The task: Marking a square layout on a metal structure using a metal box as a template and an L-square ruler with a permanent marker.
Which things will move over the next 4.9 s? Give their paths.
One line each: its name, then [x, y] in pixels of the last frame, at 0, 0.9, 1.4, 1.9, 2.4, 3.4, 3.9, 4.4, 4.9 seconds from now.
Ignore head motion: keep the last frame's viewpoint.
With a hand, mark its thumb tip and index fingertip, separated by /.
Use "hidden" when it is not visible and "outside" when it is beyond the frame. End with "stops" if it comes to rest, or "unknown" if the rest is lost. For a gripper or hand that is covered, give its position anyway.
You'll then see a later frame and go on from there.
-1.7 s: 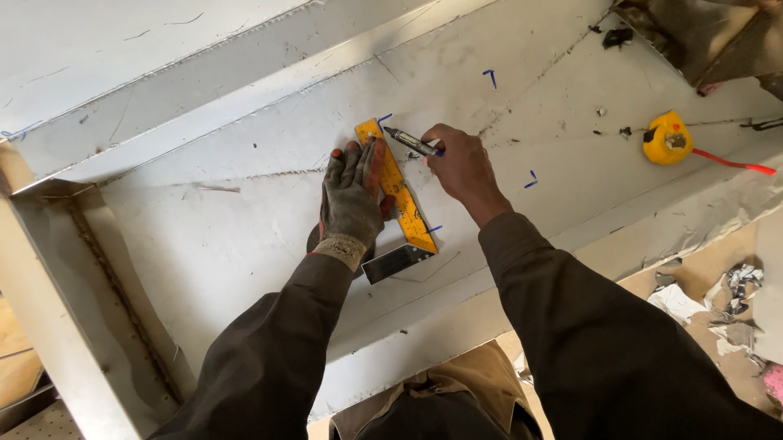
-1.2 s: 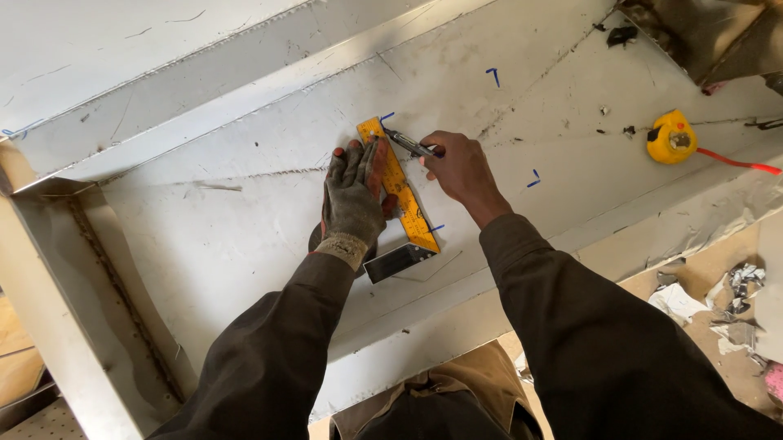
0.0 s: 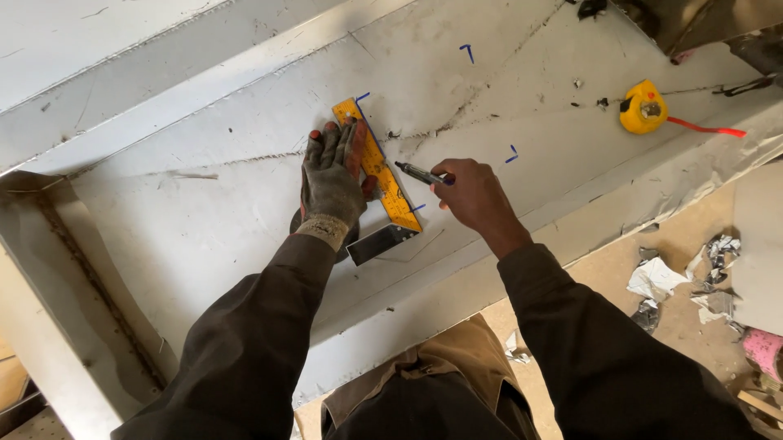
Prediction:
yellow L-square ruler with black handle: [380, 177] [383, 175] [383, 178] [446, 137] [494, 125] [497, 126] stops
permanent marker: [422, 175] [438, 215] [404, 187] [512, 160] [541, 141] [526, 141] [525, 140] [538, 65] [504, 66]
blue marker cap: [445, 182] hidden hidden [500, 195] [536, 172] [531, 175] [531, 175] [546, 98] [522, 82]
left hand: [374, 179]/[360, 125] [374, 178]/[363, 125] [373, 179]/[362, 125] [440, 131]/[430, 75] [489, 108]/[483, 61] stops
right hand: [435, 185]/[431, 176] [450, 215]/[447, 216] [408, 227]/[421, 220] [464, 192]/[480, 192] [512, 181]/[522, 178] [522, 181]/[531, 173] [522, 180]/[531, 171] [534, 93]/[541, 89] [514, 82]/[513, 66]

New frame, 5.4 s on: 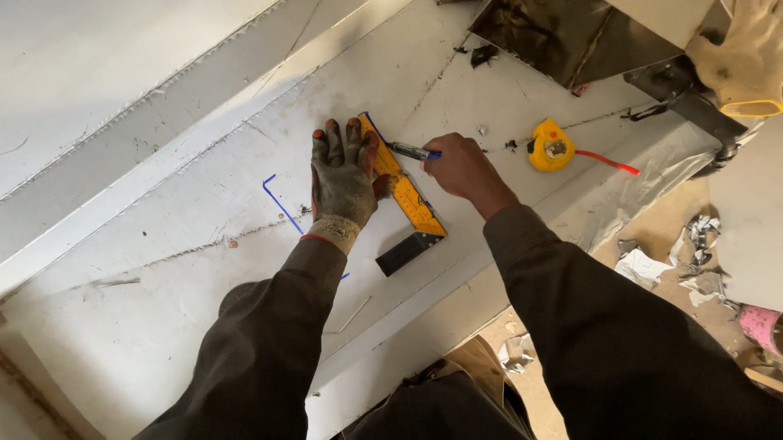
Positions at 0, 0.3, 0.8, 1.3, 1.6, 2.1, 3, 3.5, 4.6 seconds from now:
yellow L-square ruler with black handle: [403, 188] [403, 189] [403, 187] [402, 188] [402, 190] [402, 190] [398, 199] [393, 195] [333, 147]
permanent marker: [414, 152] [424, 169] [439, 185] [449, 205] [454, 218] [450, 183] [458, 162] [436, 119] [361, 96]
blue marker cap: [434, 155] [442, 169] [464, 190] [470, 207] [472, 220] [474, 206] [481, 191] [465, 143] [395, 98]
left hand: [389, 181]/[370, 138] [390, 183]/[371, 137] [389, 181]/[371, 138] [390, 182]/[371, 137] [389, 181]/[371, 136] [389, 183]/[370, 138] [370, 255]/[328, 225] [401, 230]/[341, 243] [331, 174]/[280, 184]
right hand: [428, 163]/[424, 170] [444, 178]/[445, 189] [454, 199]/[448, 191] [466, 214]/[462, 220] [472, 219]/[477, 237] [459, 215]/[469, 211] [455, 214]/[467, 205] [443, 168]/[453, 157] [381, 107]/[381, 90]

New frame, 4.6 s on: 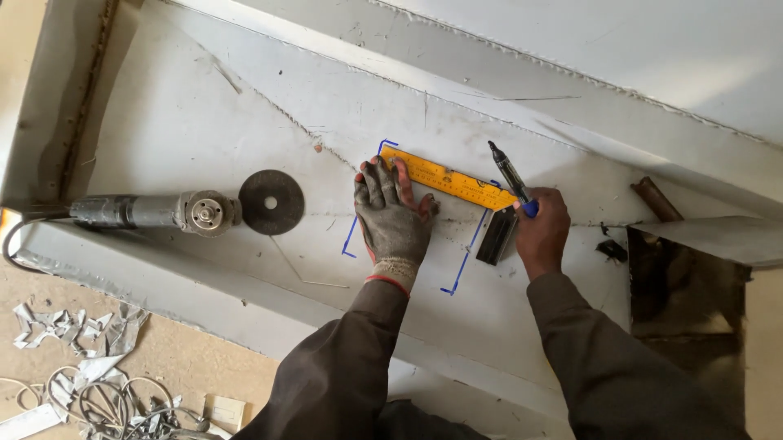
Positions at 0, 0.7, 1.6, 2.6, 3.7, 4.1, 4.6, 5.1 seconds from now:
permanent marker: [513, 178] [518, 180] [517, 183] [427, 143] [478, 161] [495, 167] [521, 181] [504, 172]
blue marker cap: [530, 208] [531, 212] [532, 213] [458, 148] [506, 159] [525, 168] [552, 182] [516, 206]
left hand: [431, 197]/[396, 160] [432, 188]/[395, 154] [434, 185]/[394, 153] [431, 183]/[397, 154] [430, 189]/[400, 155] [429, 189]/[398, 156] [429, 190]/[398, 157] [409, 194]/[385, 163]
right hand: [515, 201]/[528, 191] [515, 202]/[526, 187] [517, 205]/[525, 194] [445, 155]/[450, 142] [498, 171]/[502, 157] [510, 181]/[516, 168] [542, 192]/[547, 185] [495, 214]/[518, 208]

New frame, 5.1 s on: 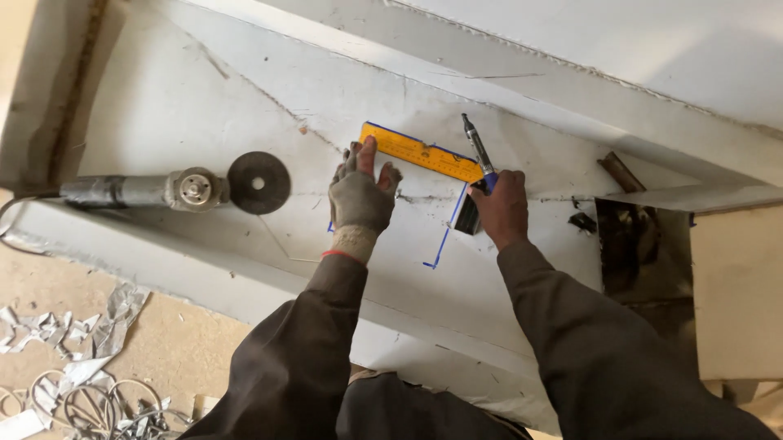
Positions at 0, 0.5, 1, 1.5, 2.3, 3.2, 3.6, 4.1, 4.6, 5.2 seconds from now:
yellow L-square ruler with black handle: [429, 156] [419, 160] [398, 267] [392, 271] [399, 267] stops
permanent marker: [480, 149] [475, 156] [463, 243] [445, 254] [454, 256] [461, 256] [462, 258] [466, 257] [461, 261] [460, 261]
blue marker cap: [492, 181] [483, 190] [477, 273] [459, 280] [468, 289] [474, 291] stops
left hand: [390, 170]/[367, 141] [319, 235]/[300, 218] [340, 248]/[324, 226] [329, 247]/[324, 221] [330, 243]/[328, 221] [329, 242]/[331, 232] [331, 241]/[331, 235] [335, 246]/[337, 239] [338, 243]/[336, 241] [355, 274]/[352, 257]
right hand: [472, 189]/[494, 184] [470, 207]/[479, 198] [463, 291]/[468, 286] [449, 297]/[454, 296] [460, 302]/[463, 301] [462, 299]/[466, 301] [465, 295]/[470, 301] [463, 296]/[468, 299] [460, 301]/[465, 304] [458, 298]/[463, 303]

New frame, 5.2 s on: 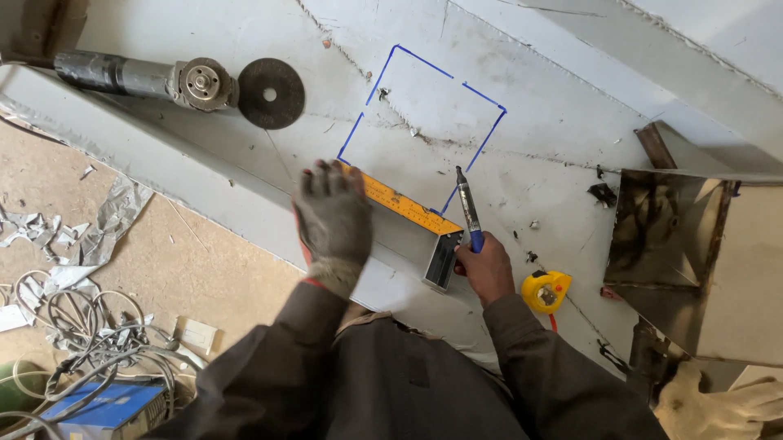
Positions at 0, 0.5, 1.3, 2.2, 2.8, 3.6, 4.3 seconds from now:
yellow L-square ruler with black handle: [406, 208] [399, 205] [399, 204] [382, 198] [375, 196] [394, 208] [397, 211]
permanent marker: [469, 208] [467, 207] [479, 202] [373, 173] [362, 168] [402, 194] [425, 204]
blue marker cap: [477, 242] [474, 242] [484, 235] [397, 186] [387, 178] hidden hidden
left hand: [359, 199]/[359, 181] [455, 263]/[454, 229] [459, 290]/[453, 245] [454, 290]/[444, 260] [460, 287]/[447, 254] [456, 293]/[453, 247] [457, 291]/[453, 248]
right hand: [459, 245]/[464, 251] [461, 244]/[465, 251] [459, 234]/[468, 244] [384, 187]/[386, 172] [379, 177]/[377, 181] [422, 195]/[431, 221] [444, 208]/[455, 232]

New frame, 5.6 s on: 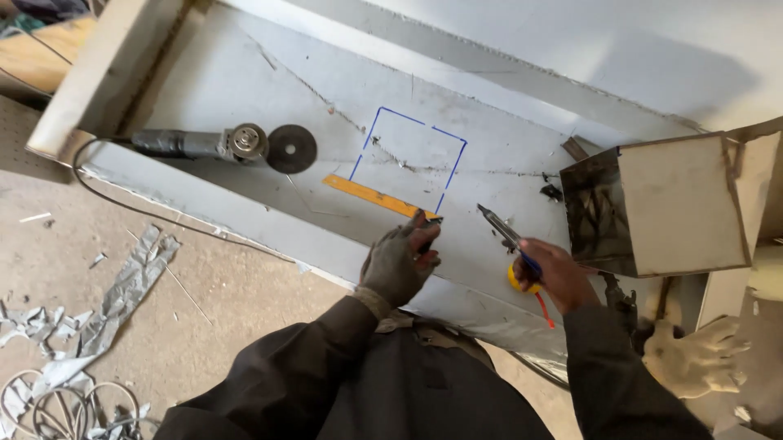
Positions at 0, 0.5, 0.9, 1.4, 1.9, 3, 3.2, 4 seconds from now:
yellow L-square ruler with black handle: [391, 203] [278, 118] [229, 60] [191, 46] stops
permanent marker: [507, 233] [511, 261] [456, 236] [179, 35] outside outside outside [65, 36]
blue marker cap: [531, 264] [527, 303] [463, 283] [209, 111] [157, 57] [162, 60] [141, 3] [87, 25]
left hand: [435, 256]/[437, 226] [328, 164]/[338, 143] [208, 84]/[219, 65] [173, 50]/[203, 24] [81, 35]/outside [134, 9]/outside [125, 34]/[139, 3] [53, 50]/[74, 33]
right hand: [519, 242]/[509, 253] [524, 280]/[506, 283] [462, 257]/[452, 263] [193, 79]/[200, 85] [144, 58]/[156, 75] [150, 65]/[181, 67] [126, 17]/outside [85, 29]/[86, 10]

